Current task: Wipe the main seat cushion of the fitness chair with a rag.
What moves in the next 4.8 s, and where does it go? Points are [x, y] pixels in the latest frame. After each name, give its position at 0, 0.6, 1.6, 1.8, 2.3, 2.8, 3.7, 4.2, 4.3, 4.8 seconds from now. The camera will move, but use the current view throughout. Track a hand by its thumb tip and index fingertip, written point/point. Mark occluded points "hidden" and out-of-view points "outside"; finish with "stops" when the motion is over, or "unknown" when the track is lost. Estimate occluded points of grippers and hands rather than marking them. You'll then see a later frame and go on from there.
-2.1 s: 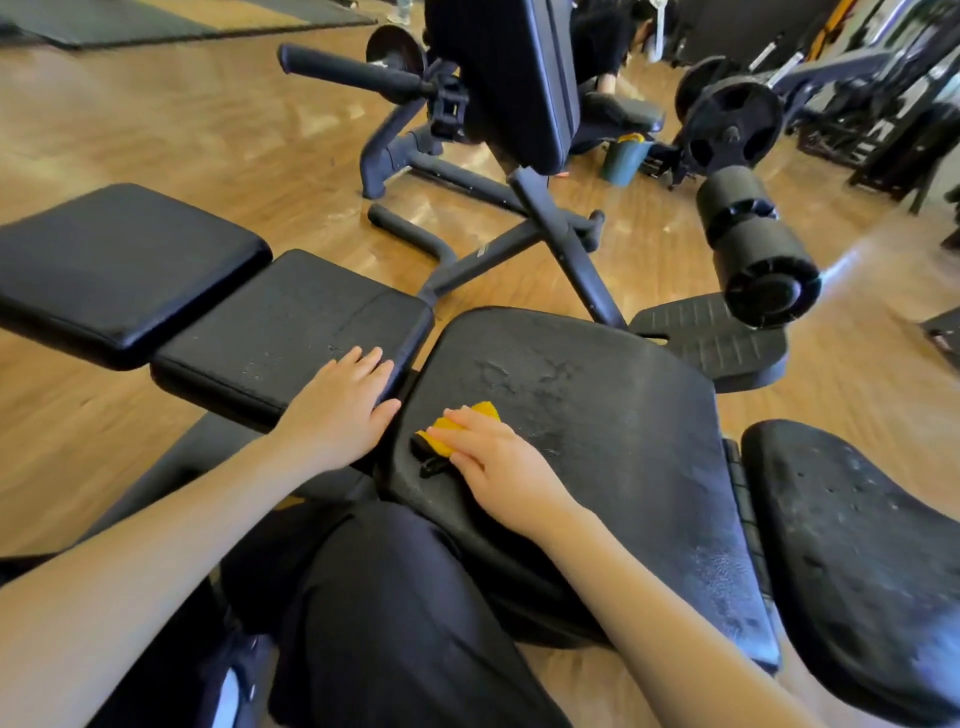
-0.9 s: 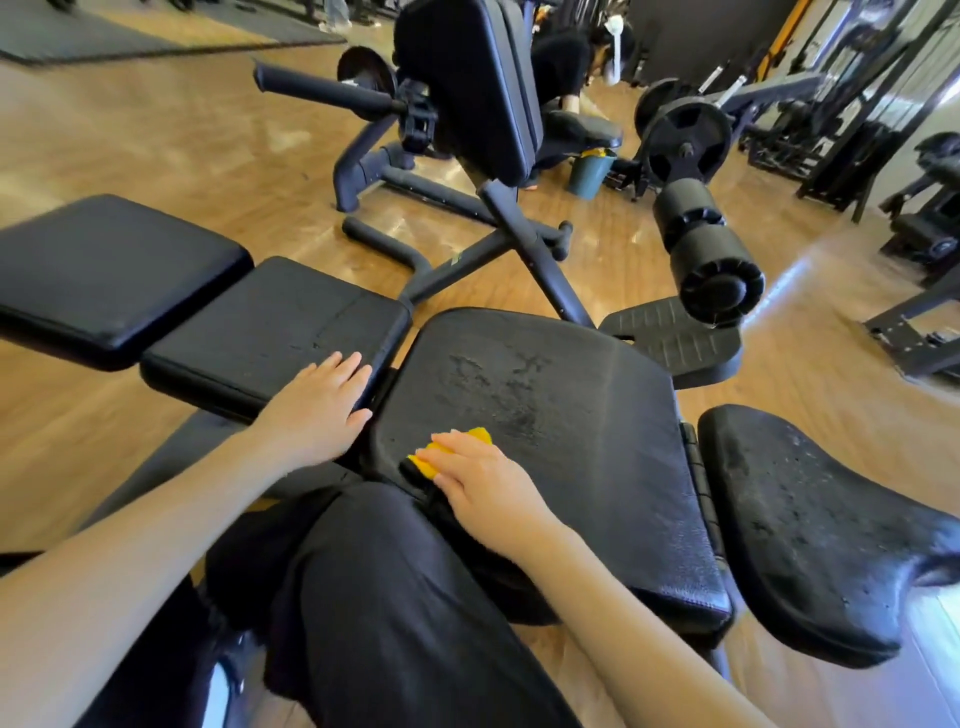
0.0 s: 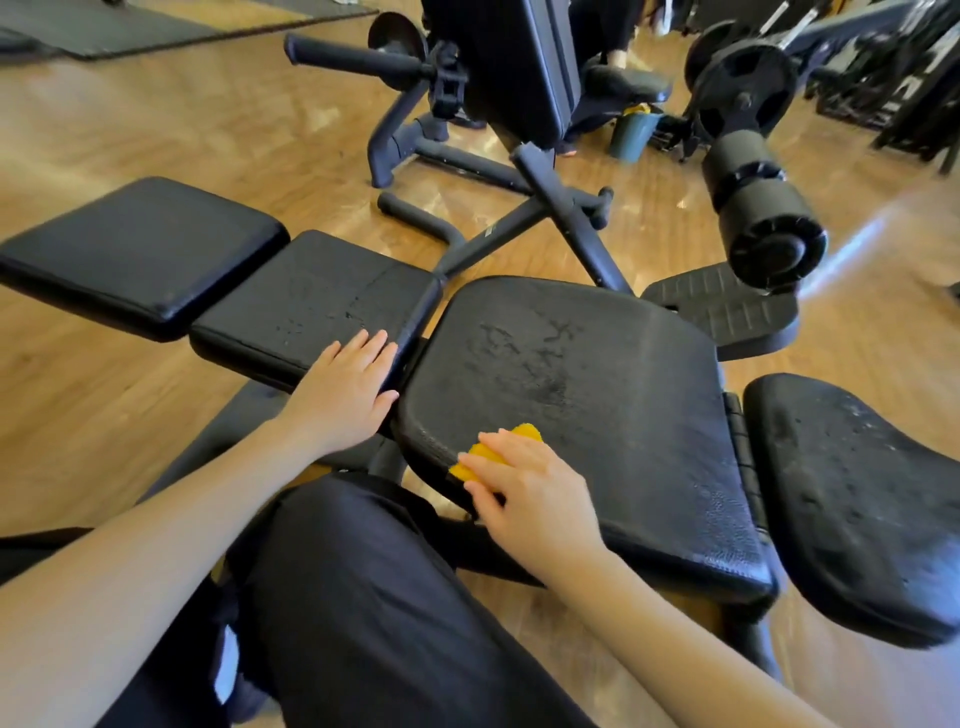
yellow and black rag: [495, 453] [554, 498] [520, 490] [603, 519] [664, 536] [442, 435] [400, 391] [428, 364] [427, 365] [452, 294]
left hand: [395, 385]/[393, 335] [384, 393]/[386, 343] [384, 401]/[382, 346] [384, 396]/[384, 346] [387, 391]/[387, 346] [376, 380]/[365, 333] [364, 371]/[354, 325] [385, 349]/[365, 313] [385, 344]/[367, 309] [389, 340]/[366, 301]
right hand: [472, 486]/[455, 477] [544, 527]/[524, 493] [518, 520]/[487, 490] [601, 551]/[574, 508] [660, 565]/[636, 513] [430, 464]/[407, 407] [401, 414]/[387, 409] [426, 387]/[413, 374] [427, 387]/[412, 379] [445, 307]/[439, 310]

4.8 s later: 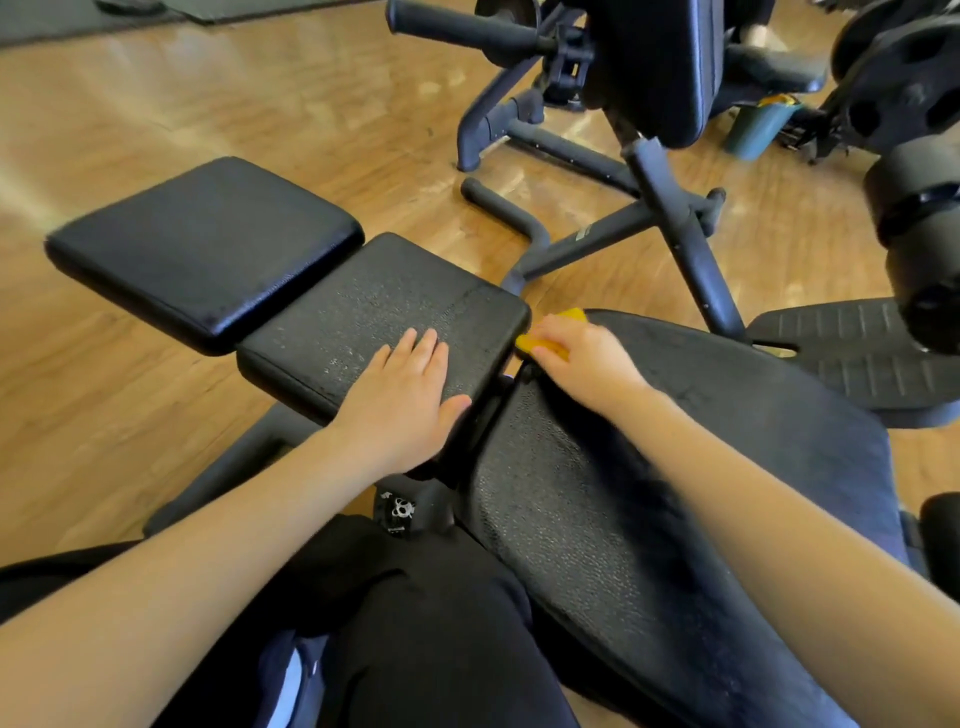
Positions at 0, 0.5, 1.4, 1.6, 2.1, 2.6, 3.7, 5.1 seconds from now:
yellow and black rag: [546, 333] [552, 324] [611, 310] [615, 303] [666, 319] [606, 307] [773, 352] [921, 628]
left hand: [465, 391]/[443, 334] [462, 388]/[446, 331] [502, 395]/[462, 324] [501, 392]/[463, 323] [502, 392]/[465, 322] [501, 391]/[465, 323] [512, 389]/[478, 323] [603, 449]/[593, 386]
right hand: [535, 349]/[526, 350] [553, 321]/[542, 322] [600, 307]/[601, 299] [599, 294]/[612, 313] [652, 320]/[656, 314] [597, 299]/[600, 306] [777, 349]/[769, 346] [939, 647]/[922, 597]

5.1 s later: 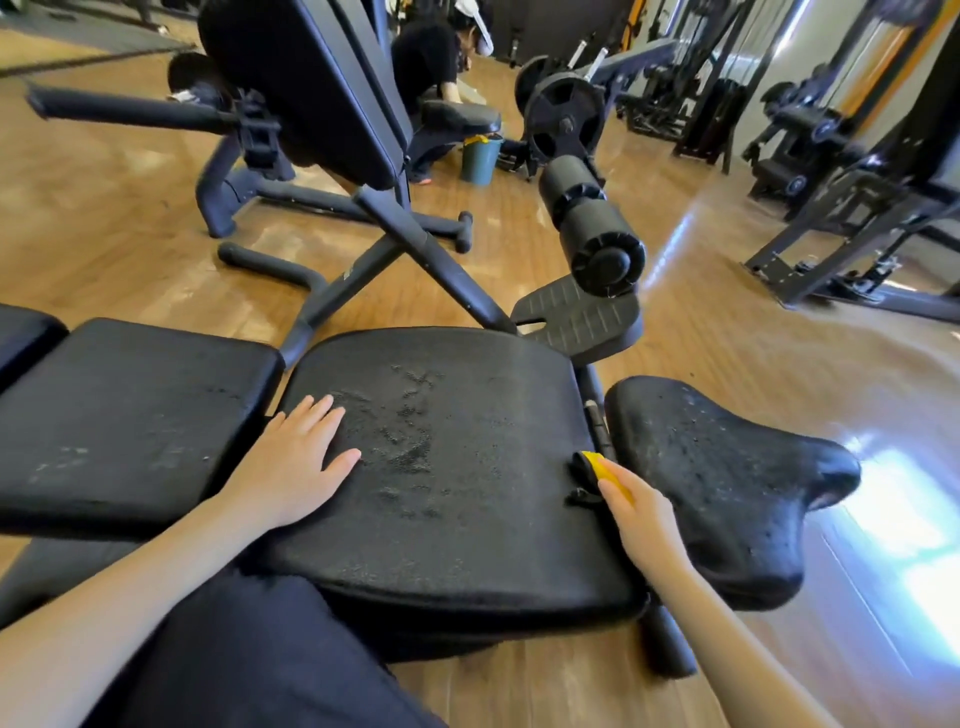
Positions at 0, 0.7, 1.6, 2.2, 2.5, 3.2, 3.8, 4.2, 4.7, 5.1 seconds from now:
yellow and black rag: [593, 473] [609, 503] [603, 536] [581, 541] [543, 532] [582, 491] [632, 513] [645, 547] [657, 551] [662, 471]
left hand: [358, 444]/[342, 396] [356, 444]/[340, 400] [352, 447]/[340, 405] [376, 460]/[349, 419] [398, 461]/[370, 423] [500, 474]/[480, 428] [558, 503]/[544, 451] stops
right hand: [601, 480]/[589, 454] [611, 504]/[602, 479] [612, 544]/[586, 522] [577, 556]/[557, 532] [546, 542]/[523, 506] [579, 500]/[570, 473] [617, 520]/[614, 489] [619, 551]/[622, 520] [659, 570]/[646, 538] [645, 488]/[639, 465]

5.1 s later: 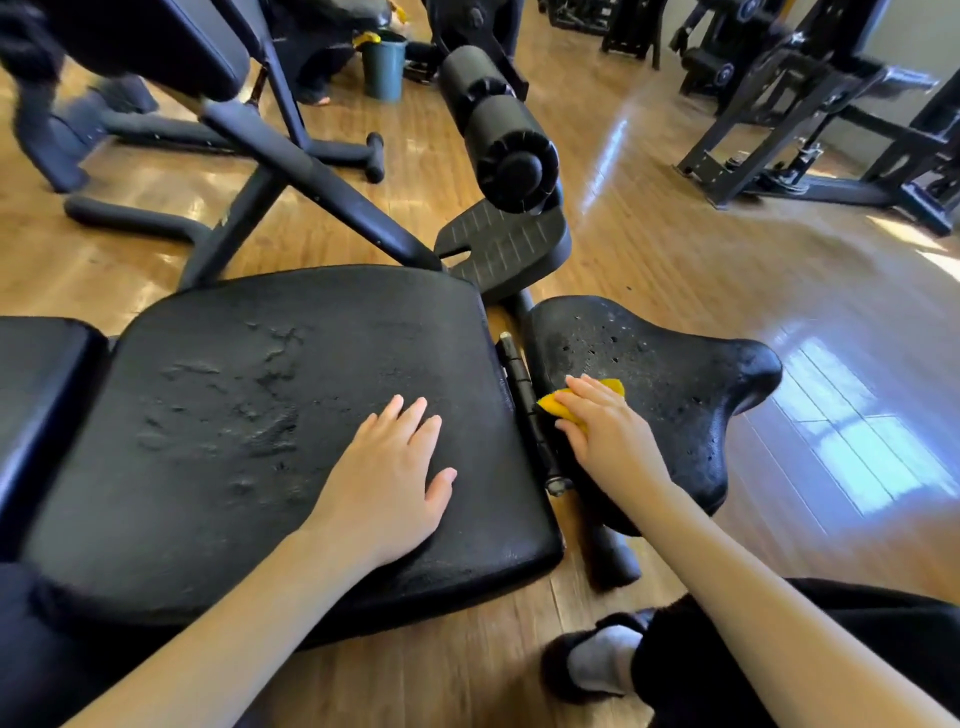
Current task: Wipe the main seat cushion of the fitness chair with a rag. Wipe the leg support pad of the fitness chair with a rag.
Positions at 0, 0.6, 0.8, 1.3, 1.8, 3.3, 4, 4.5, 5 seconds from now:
yellow and black rag: [578, 399] [546, 307] [559, 346] [618, 468] [616, 436] [632, 420] [640, 375] [606, 303] [631, 357]
left hand: [455, 453]/[440, 393] [444, 477]/[422, 454] [445, 472]/[421, 449] [448, 460]/[441, 402] [452, 465]/[446, 404] [456, 449]/[448, 398] [457, 455]/[449, 403] [444, 470]/[434, 441] [455, 462]/[447, 408]
right hand: [561, 420]/[554, 396] [531, 310]/[533, 314] [543, 358]/[538, 337] [608, 492]/[594, 471] [602, 455]/[593, 419] [617, 435]/[609, 405] [630, 377]/[622, 357] [608, 303]/[612, 306] [620, 366]/[617, 344]

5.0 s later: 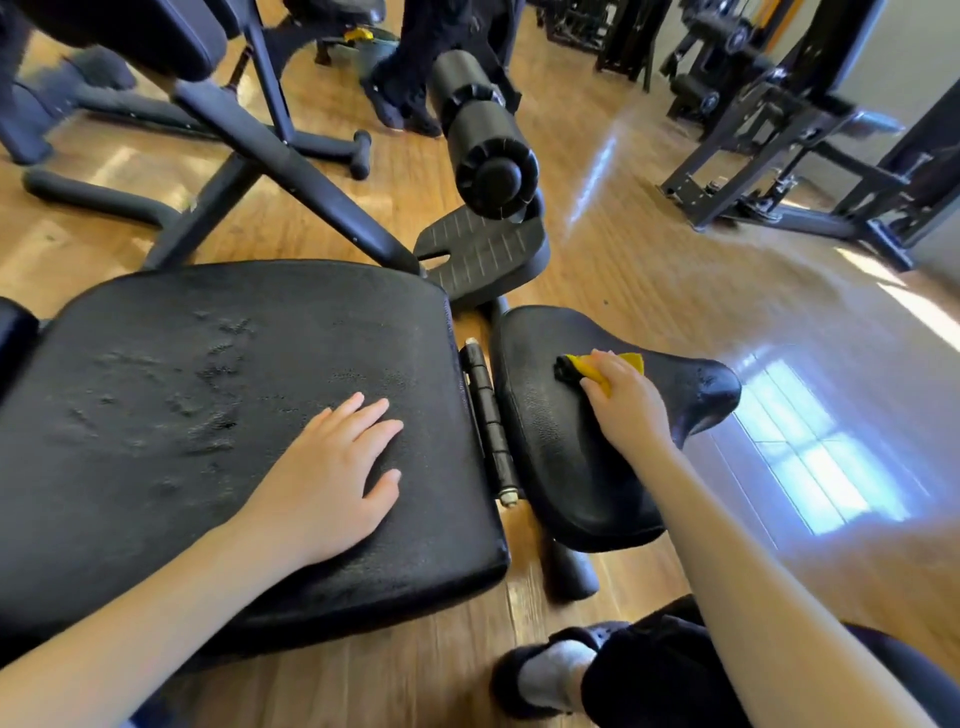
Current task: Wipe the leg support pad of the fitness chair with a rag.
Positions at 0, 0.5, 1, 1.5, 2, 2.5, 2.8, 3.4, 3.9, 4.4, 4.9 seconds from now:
yellow and black rag: [595, 369] [617, 452] [643, 343] [654, 395] [648, 464] [702, 355] [645, 406] [624, 381] [557, 467] [557, 514] [615, 525]
left hand: [399, 469]/[402, 412] [404, 472]/[406, 411] [396, 471]/[389, 436] [399, 472]/[396, 422] [404, 471]/[403, 414] [403, 474]/[402, 422] [398, 471]/[391, 436] [400, 471]/[407, 411] stops
right hand: [584, 378]/[583, 355] [611, 463]/[596, 436] [651, 349]/[640, 340] [645, 406]/[638, 384] [650, 475]/[634, 446] [708, 361]/[691, 343] [637, 416]/[621, 393] [610, 389]/[603, 367] [536, 475]/[533, 462] [544, 555]/[528, 518] [624, 552]/[590, 533]

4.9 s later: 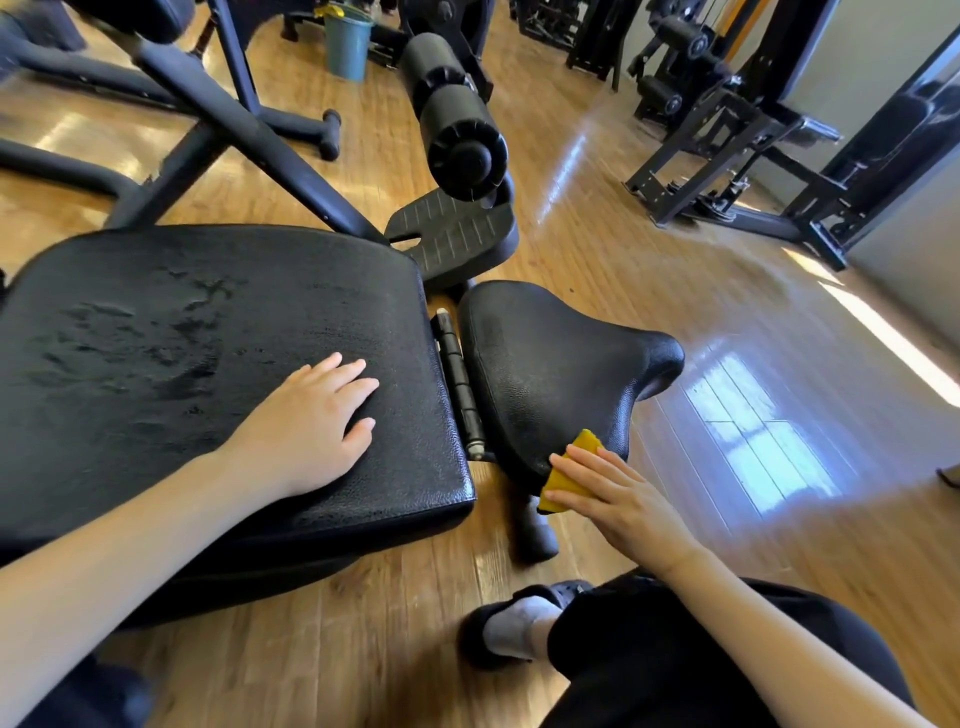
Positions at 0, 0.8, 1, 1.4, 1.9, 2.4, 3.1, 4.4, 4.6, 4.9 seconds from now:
yellow and black rag: [570, 473] [597, 470] [645, 445] [636, 398] [697, 393] [644, 412] [708, 358] [671, 336] [682, 346] [696, 352]
left hand: [377, 407]/[379, 365] [379, 415]/[391, 374] [493, 429]/[500, 377] [564, 435]/[557, 373] [563, 433]/[556, 375] [561, 434]/[557, 376] [577, 375]/[557, 335] [580, 370]/[558, 323] stops
right hand: [577, 497]/[547, 480] [603, 492]/[572, 480] [643, 458]/[632, 432] [632, 405]/[641, 375] [700, 388]/[690, 366] [619, 415]/[626, 397] [708, 340]/[696, 353] [659, 315]/[657, 337] [664, 332]/[666, 336] [691, 332]/[677, 345]

